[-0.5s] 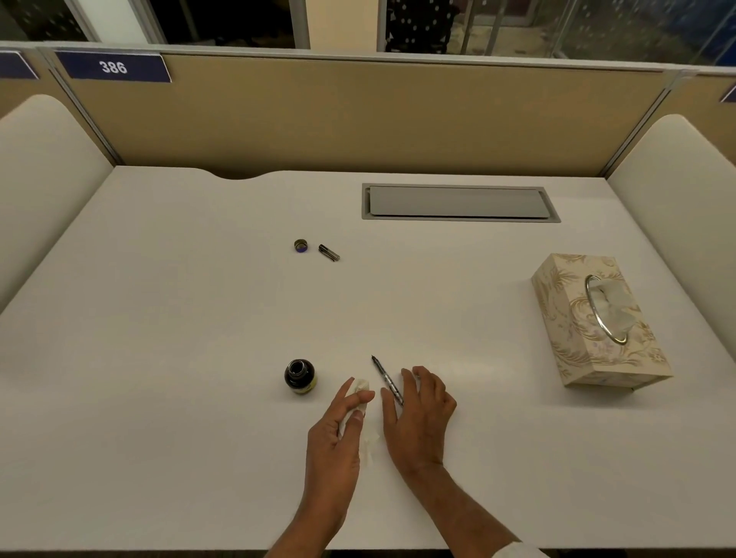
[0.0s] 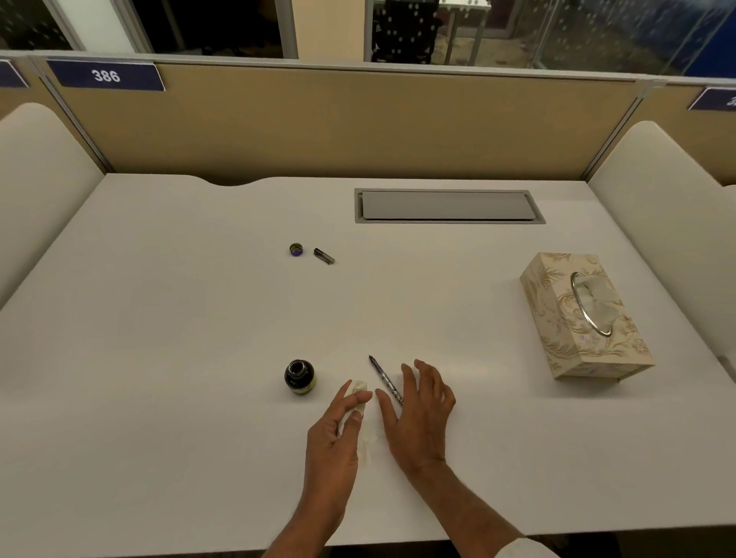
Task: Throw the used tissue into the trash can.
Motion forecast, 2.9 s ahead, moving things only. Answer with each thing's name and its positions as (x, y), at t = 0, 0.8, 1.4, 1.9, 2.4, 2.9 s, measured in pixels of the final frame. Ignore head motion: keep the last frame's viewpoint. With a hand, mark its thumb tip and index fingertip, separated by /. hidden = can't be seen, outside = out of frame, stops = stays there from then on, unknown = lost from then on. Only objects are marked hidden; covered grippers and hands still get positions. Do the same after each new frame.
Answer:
crumpled white tissue: (360, 416) (386, 446) outside outside outside outside
left hand: (355, 407)/(373, 392) (378, 422)/(394, 397) outside outside outside outside
right hand: (385, 389)/(404, 372) (397, 435)/(399, 428) outside outside outside outside

